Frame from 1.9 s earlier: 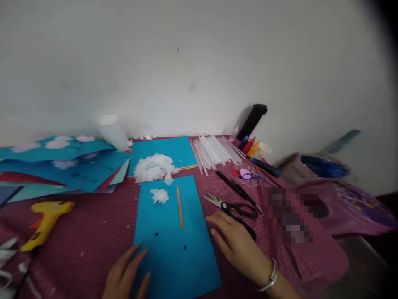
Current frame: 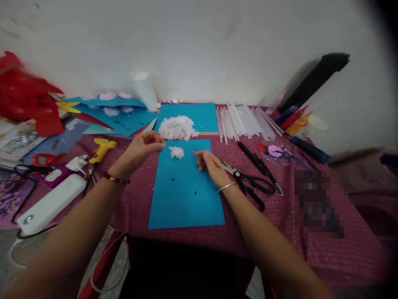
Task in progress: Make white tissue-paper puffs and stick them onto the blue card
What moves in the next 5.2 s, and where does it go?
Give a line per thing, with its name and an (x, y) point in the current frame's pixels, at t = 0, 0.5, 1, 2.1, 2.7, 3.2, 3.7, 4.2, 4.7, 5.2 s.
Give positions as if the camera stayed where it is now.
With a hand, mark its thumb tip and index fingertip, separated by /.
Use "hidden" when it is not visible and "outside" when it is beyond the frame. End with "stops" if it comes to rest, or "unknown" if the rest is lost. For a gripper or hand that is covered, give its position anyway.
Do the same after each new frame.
wooden pencil: (208, 159) (208, 159) (205, 159) (194, 147) (189, 150) (190, 150) (187, 152) (187, 151) (189, 150) (191, 149)
white tissue square: (165, 144) (165, 142) (165, 146) (166, 160) (166, 159) (168, 159) (168, 158) (169, 163) stops
left hand: (164, 145)/(158, 147) (164, 143)/(162, 144) (165, 146)/(162, 149) (166, 159)/(167, 160) (166, 157)/(167, 158) (168, 156)/(168, 158) (168, 155)/(167, 157) (171, 160)/(175, 160) (167, 162)/(168, 165) (169, 162)/(170, 162)
right hand: (203, 155)/(195, 158) (206, 154)/(200, 156) (200, 161)/(198, 162) (190, 151)/(190, 156) (187, 155)/(186, 160) (187, 155)/(184, 157) (184, 157)/(180, 161) (187, 155)/(183, 157) (187, 153)/(185, 156) (189, 153)/(187, 156)

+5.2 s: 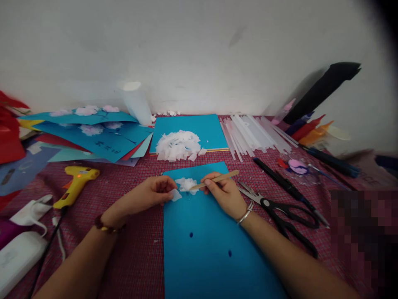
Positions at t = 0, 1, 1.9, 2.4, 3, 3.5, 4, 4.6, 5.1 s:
wooden pencil: (215, 180) (225, 180) (214, 184) (220, 177) (215, 181) (214, 180) (221, 178) (213, 194) (214, 189)
white tissue square: (175, 195) (188, 193) (185, 191) (189, 186) hidden hidden hidden hidden hidden
white tissue square: hidden hidden hidden hidden hidden hidden (189, 168) (195, 196) (176, 186)
left hand: (177, 194)/(177, 193) (188, 191)/(184, 190) (185, 196)/(183, 192) (186, 188)/(185, 192) (183, 180)/(179, 187) (192, 159)/(191, 161) (187, 172)/(183, 172) (189, 199)/(191, 198) (177, 187)/(169, 189)
right hand: (205, 180)/(202, 183) (215, 177)/(212, 181) (206, 183)/(202, 187) (211, 175)/(209, 180) (206, 180)/(202, 184) (206, 178)/(202, 183) (212, 176)/(206, 179) (201, 197)/(204, 195) (207, 191)/(203, 189)

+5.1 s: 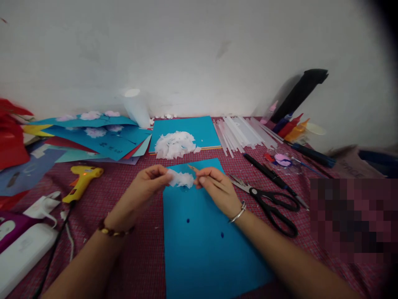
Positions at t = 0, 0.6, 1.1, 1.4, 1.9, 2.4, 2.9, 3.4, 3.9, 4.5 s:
wooden pencil: (206, 178) (206, 189) (203, 186) (203, 186) (209, 189) (204, 190) (214, 186) (200, 190) (213, 187) (210, 185)
white tissue square: (173, 177) (163, 180) (180, 190) (181, 188) (181, 186) (181, 184) (182, 184) (180, 181) hidden hidden
left hand: (174, 177)/(168, 180) (164, 177)/(164, 180) (179, 187)/(175, 187) (182, 183)/(181, 185) (183, 180)/(182, 182) (179, 187)/(179, 182) (178, 183)/(177, 187) (177, 179)/(179, 178) (179, 179)/(180, 182) (179, 180)/(180, 183)
right hand: (200, 179)/(197, 178) (199, 189)/(191, 194) (200, 185)/(192, 188) (201, 185)/(193, 188) (202, 189)/(195, 195) (200, 190)/(195, 197) (205, 186)/(199, 191) (198, 191)/(191, 196) (204, 187)/(198, 192) (202, 184)/(197, 189)

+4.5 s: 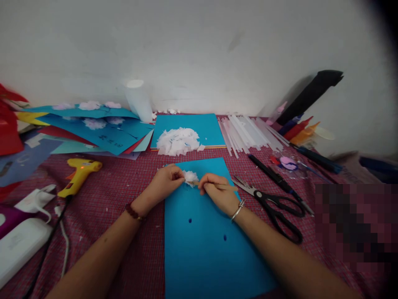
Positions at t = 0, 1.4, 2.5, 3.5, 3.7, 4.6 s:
wooden pencil: (215, 186) (223, 180) (230, 176) (216, 181) (212, 185) (211, 186)
white tissue square: hidden hidden (199, 174) (164, 161) (165, 165) (190, 185)
left hand: (181, 178)/(182, 182) (183, 173)/(182, 179) (201, 168)/(197, 170) (167, 161)/(162, 160) (165, 165)/(162, 165) (188, 182)/(192, 180)
right hand: (206, 185)/(200, 190) (216, 180)/(212, 183) (222, 173)/(218, 175) (213, 181)/(202, 178) (207, 184)/(200, 183) (204, 185)/(200, 184)

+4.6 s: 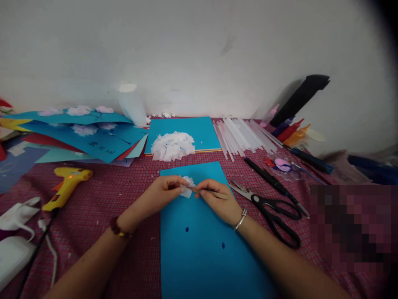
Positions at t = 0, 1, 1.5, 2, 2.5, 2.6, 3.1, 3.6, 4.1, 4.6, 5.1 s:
wooden pencil: (207, 192) (208, 194) (207, 196) (212, 192) (210, 190) (210, 189) (211, 190) (214, 188) (214, 186) (220, 180) (220, 180)
left hand: (184, 189)/(188, 186) (180, 186)/(182, 182) (177, 194)/(180, 187) (176, 192)/(183, 191) (173, 193)/(182, 185) (173, 191)/(182, 184) (180, 184)/(182, 181) (178, 186)/(180, 189) (178, 186)/(181, 189) (173, 176)/(173, 178) (185, 132)/(187, 126)
right hand: (200, 191)/(196, 190) (203, 194)/(196, 195) (203, 195)/(195, 195) (207, 192)/(203, 195) (204, 188)/(199, 189) (204, 188)/(199, 188) (205, 189)/(200, 190) (207, 185)/(204, 187) (207, 185)/(203, 186) (215, 179)/(213, 181) (215, 180)/(211, 180)

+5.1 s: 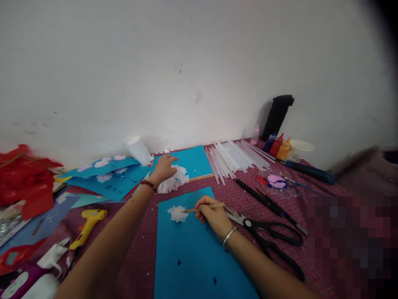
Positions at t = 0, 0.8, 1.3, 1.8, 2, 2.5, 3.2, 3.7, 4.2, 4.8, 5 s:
wooden pencil: (205, 208) (203, 210) (198, 212) (201, 212) (200, 211) (202, 211) (200, 212) (203, 210) (202, 216) (206, 212) (206, 213)
white tissue square: hidden (137, 190) (160, 208) (154, 227) (163, 229) (167, 247) (170, 244) (179, 222) stops
left hand: (176, 166)/(177, 161) (142, 186)/(140, 190) (161, 206)/(160, 208) (158, 222)/(156, 226) (165, 227)/(165, 231) (169, 244)/(165, 246) (168, 238)/(169, 241) (177, 223)/(175, 222) (179, 219)/(175, 221) (159, 209)/(159, 210) (167, 216)/(164, 213)
right hand: (200, 208)/(197, 208) (197, 209)/(195, 210) (192, 212)/(193, 212) (196, 209)/(196, 212) (194, 209)/(194, 211) (196, 209)/(197, 212) (192, 211)/(193, 215) (197, 207)/(197, 210) (195, 215)/(194, 220) (199, 210)/(199, 214) (199, 211)/(199, 215)

